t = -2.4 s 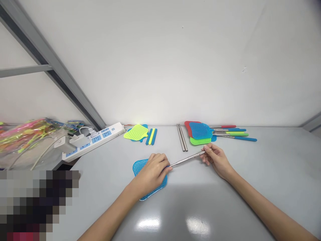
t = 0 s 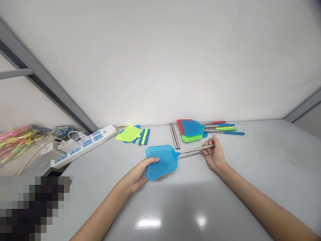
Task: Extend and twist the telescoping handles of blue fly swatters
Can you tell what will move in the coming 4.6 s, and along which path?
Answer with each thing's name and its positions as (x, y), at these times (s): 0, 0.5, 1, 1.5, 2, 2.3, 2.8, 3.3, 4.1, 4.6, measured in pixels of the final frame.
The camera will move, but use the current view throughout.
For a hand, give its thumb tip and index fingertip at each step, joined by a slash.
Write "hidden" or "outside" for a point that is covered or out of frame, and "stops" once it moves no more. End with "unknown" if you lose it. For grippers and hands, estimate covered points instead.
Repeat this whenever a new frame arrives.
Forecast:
blue fly swatter with telescoping metal shaft: (167, 161) (173, 173) (173, 174) (172, 171) (169, 166) (167, 163) (198, 199) (195, 199) (197, 204) (186, 202)
blue handle grip: (147, 137) (147, 137) (147, 137) (147, 137) (147, 137) (147, 137) (147, 137) (153, 140) (153, 138) (155, 141)
left hand: (160, 159)/(165, 159) (170, 165)/(172, 160) (169, 166)/(172, 163) (168, 163)/(171, 162) (162, 158)/(167, 157) (154, 153)/(162, 153) (149, 152)/(148, 142) (155, 156)/(153, 149) (153, 156)/(156, 146) (153, 156)/(157, 148)
right hand: (214, 136)/(212, 145) (215, 140)/(215, 149) (213, 142)/(213, 151) (213, 141)/(213, 151) (210, 137)/(208, 147) (206, 138)/(203, 146) (206, 138)/(205, 151) (204, 139)/(203, 151) (197, 145)/(191, 139) (194, 148)/(193, 136)

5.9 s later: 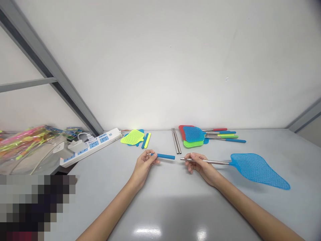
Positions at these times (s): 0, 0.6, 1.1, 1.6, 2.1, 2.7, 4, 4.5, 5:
blue fly swatter with telescoping metal shaft: (249, 165) (240, 153) (240, 151) (239, 149) (238, 154) (221, 149) (220, 152) (209, 144) (179, 134)
blue handle grip: (165, 156) (172, 158) (178, 159) (176, 159) (179, 171) (175, 172) (177, 175) (175, 182) (166, 189)
left hand: (157, 154)/(156, 154) (161, 159)/(163, 157) (165, 165)/(170, 162) (167, 163)/(170, 173) (175, 171)/(176, 181) (172, 167)/(175, 180) (176, 173)/(177, 186) (179, 183)/(183, 192) (184, 189)/(171, 202)
right hand: (192, 155)/(185, 159) (191, 154)/(186, 162) (192, 152)/(186, 159) (199, 148)/(187, 153) (192, 155)/(180, 159) (202, 146)/(200, 158) (196, 154)/(203, 172) (192, 147)/(190, 151) (162, 147)/(164, 152)

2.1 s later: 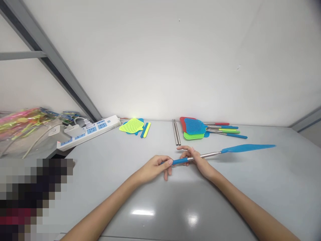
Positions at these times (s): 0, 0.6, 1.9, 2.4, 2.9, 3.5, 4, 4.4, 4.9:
blue fly swatter with telescoping metal shaft: (240, 149) (222, 143) (221, 146) (211, 137) (180, 124) (180, 127) (182, 127) (184, 125) (190, 119)
blue handle grip: (177, 162) (174, 161) (177, 165) (176, 172) (168, 178) (169, 179) (169, 178) (170, 176) (160, 174)
left hand: (172, 162)/(173, 171) (170, 158)/(173, 170) (174, 163)/(173, 175) (176, 173)/(179, 181) (180, 179)/(167, 191) (180, 179)/(167, 191) (181, 180)/(165, 189) (180, 176)/(170, 188) (168, 160)/(172, 171)
right hand: (192, 147)/(179, 150) (203, 139)/(199, 150) (195, 147)/(201, 165) (193, 139)/(190, 143) (162, 136)/(163, 142) (162, 140)/(166, 144) (165, 139)/(168, 146) (165, 141)/(164, 146) (213, 121)/(190, 128)

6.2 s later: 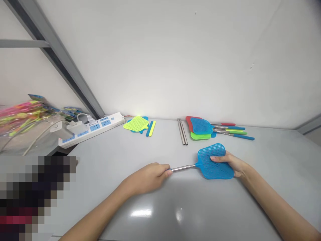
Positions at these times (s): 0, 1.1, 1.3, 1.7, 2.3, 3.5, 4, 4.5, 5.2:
blue fly swatter with telescoping metal shaft: (211, 163) (213, 163) (209, 163) (209, 162) (161, 120) (139, 149) (139, 149) (145, 157) (149, 159)
blue handle grip: hidden hidden (142, 174) (142, 172) (179, 185) (193, 162) (192, 161) (202, 154) (209, 161)
left hand: (171, 171)/(165, 182) (173, 173)/(169, 178) (174, 171)/(170, 176) (176, 169)/(174, 172) (172, 154)/(175, 156) (159, 144)/(172, 149) (162, 146)/(172, 157) (170, 151)/(167, 165) (168, 151)/(169, 169)
right hand: (212, 158)/(204, 154) (212, 158)/(203, 153) (209, 158)/(201, 154) (209, 152)/(200, 154) (197, 159)/(182, 165) (199, 159)/(196, 164) (200, 159)/(197, 162) (205, 150)/(197, 146) (172, 157)/(177, 164)

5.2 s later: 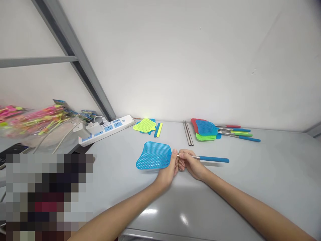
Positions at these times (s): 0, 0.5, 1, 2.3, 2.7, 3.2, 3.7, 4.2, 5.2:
blue fly swatter with telescoping metal shaft: (158, 156) (159, 157) (159, 156) (158, 153) (157, 152) (158, 152) (155, 149) stops
left hand: (176, 150)/(176, 166) (180, 151)/(175, 164) (179, 149)/(176, 162) (178, 148)/(172, 160) (178, 147)/(172, 160) (178, 147)/(172, 160) (172, 146)/(176, 159) (173, 146)/(175, 157) (179, 151)/(179, 164)
right hand: (179, 155)/(184, 162) (179, 155)/(184, 163) (180, 154)/(186, 161) (181, 154)/(188, 160) (182, 154)/(190, 159) (184, 153)/(192, 159) (185, 148)/(188, 161) (185, 148)/(187, 161) (182, 151)/(184, 164)

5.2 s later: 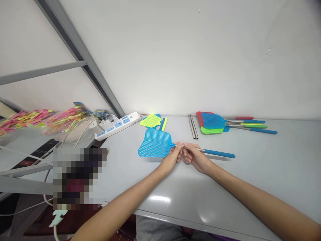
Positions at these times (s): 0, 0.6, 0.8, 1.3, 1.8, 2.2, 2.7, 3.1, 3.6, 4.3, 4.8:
blue fly swatter with telescoping metal shaft: (158, 144) (158, 146) (158, 147) (159, 149) (157, 146) (155, 145) (152, 143) (151, 142) (150, 141) (147, 137) (145, 136)
blue handle grip: (220, 154) (219, 152) (218, 151) (218, 149) (218, 150) (219, 150) (219, 149) (221, 148) (223, 147) (224, 146) (225, 144)
left hand: (181, 143)/(181, 156) (180, 142)/(177, 157) (181, 143)/(178, 155) (182, 143)/(178, 155) (182, 141)/(175, 153) (178, 140)/(172, 152) (177, 138)/(169, 152) (175, 139)/(168, 151) (173, 137)/(166, 149) (169, 134)/(162, 147) (166, 134)/(160, 145)
right hand: (185, 144)/(187, 156) (183, 146)/(188, 157) (183, 146)/(191, 156) (184, 146)/(192, 154) (183, 145)/(191, 154) (184, 144)/(192, 152) (185, 144)/(193, 151) (187, 143)/(195, 150) (189, 142)/(197, 150) (190, 141)/(198, 149) (192, 140)/(200, 147)

